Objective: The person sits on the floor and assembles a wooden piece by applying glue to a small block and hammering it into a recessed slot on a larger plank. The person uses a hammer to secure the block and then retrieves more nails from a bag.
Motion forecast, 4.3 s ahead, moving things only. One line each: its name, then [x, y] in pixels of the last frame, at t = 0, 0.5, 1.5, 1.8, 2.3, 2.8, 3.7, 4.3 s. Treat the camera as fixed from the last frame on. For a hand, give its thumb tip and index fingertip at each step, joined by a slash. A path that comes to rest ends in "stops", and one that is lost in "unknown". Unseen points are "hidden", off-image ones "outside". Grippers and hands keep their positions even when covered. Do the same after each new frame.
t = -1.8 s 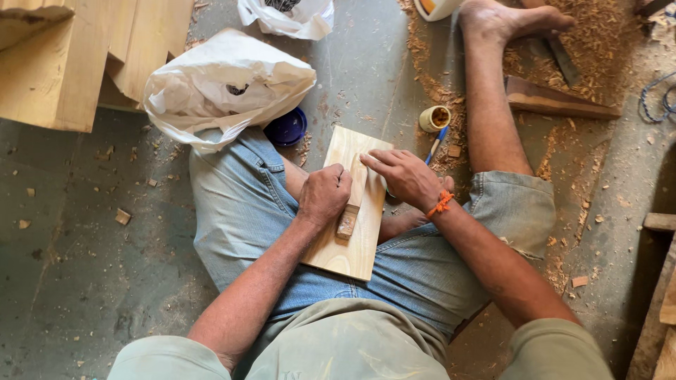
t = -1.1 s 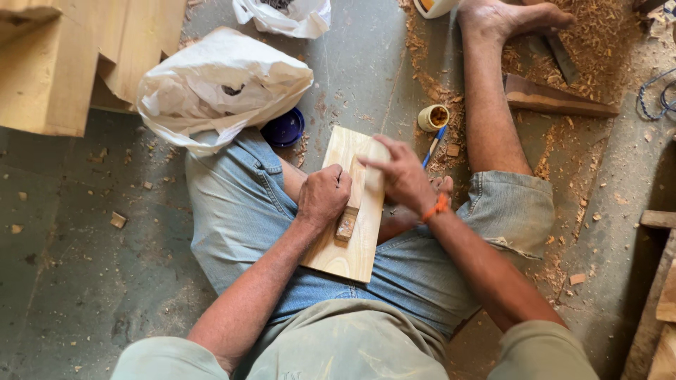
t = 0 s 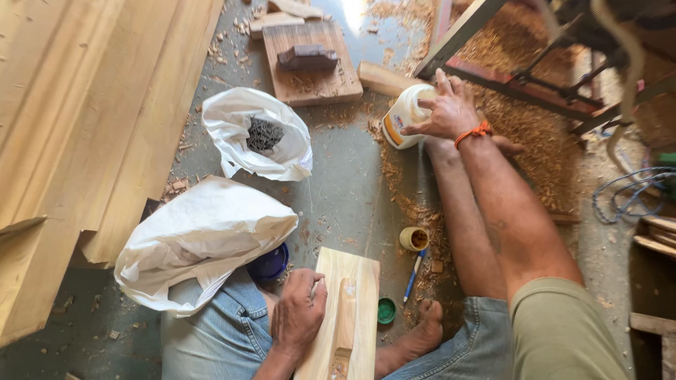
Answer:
pale wooden plank with attached handle block: [340, 322] [337, 338] [334, 337] [333, 338] [333, 339] [336, 336] [333, 322] [331, 323]
left hand: [321, 284]/[318, 278] [319, 290]/[313, 275] [314, 289]/[308, 267] [314, 290]/[309, 268] [314, 291]/[308, 270] [317, 288]/[308, 265] [316, 276]/[305, 260] [315, 275]/[306, 266]
right hand: [405, 136]/[419, 104] [435, 145]/[437, 112] [372, 299]/[353, 284] [379, 299]/[348, 288] [377, 298]/[347, 291] [387, 327]/[370, 307] outside/[330, 365] outside/[328, 373]

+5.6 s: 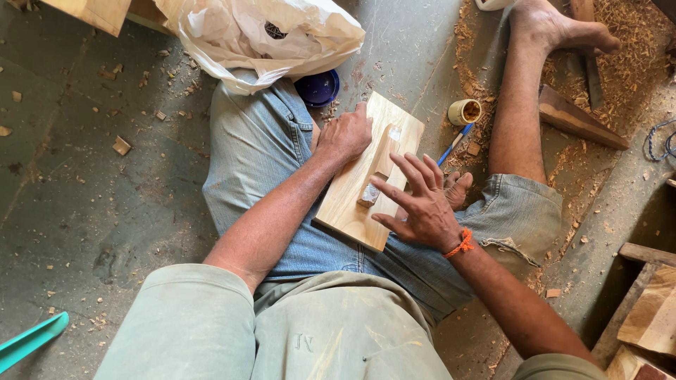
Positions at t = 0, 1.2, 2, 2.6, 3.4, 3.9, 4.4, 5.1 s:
pale wooden plank with attached handle block: [371, 171] [374, 170] [369, 170] outside outside outside stops
left hand: [370, 119]/[359, 114] [372, 119]/[362, 112] [370, 96]/[360, 76] outside [477, 166]/[490, 139] [402, 101]/[401, 74] [366, 62]/[362, 44] outside
right hand: [372, 222]/[367, 188] [378, 229]/[374, 193] [425, 155]/[443, 107] outside [432, 192]/[479, 172] [510, 116]/[549, 121] [579, 8]/[553, 36] outside

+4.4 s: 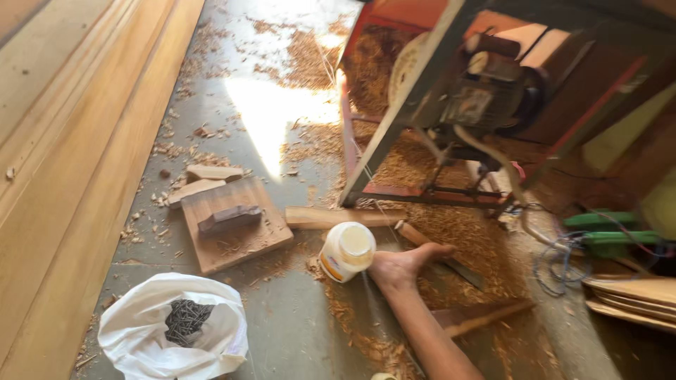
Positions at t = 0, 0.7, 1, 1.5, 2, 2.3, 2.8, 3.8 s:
plain reddish-streaked wooden plank: outside outside outside outside outside [24, 264] [372, 376] [363, 370]
left hand: [300, 347]/[291, 331] [268, 337]/[272, 309] [49, 207]/[87, 206] outside outside [14, 283]/outside outside outside
right hand: [436, 241]/[436, 248] [508, 249]/[535, 234] [488, 272]/[529, 248] [465, 294]/[518, 272] [467, 336]/[513, 309] outside outside outside

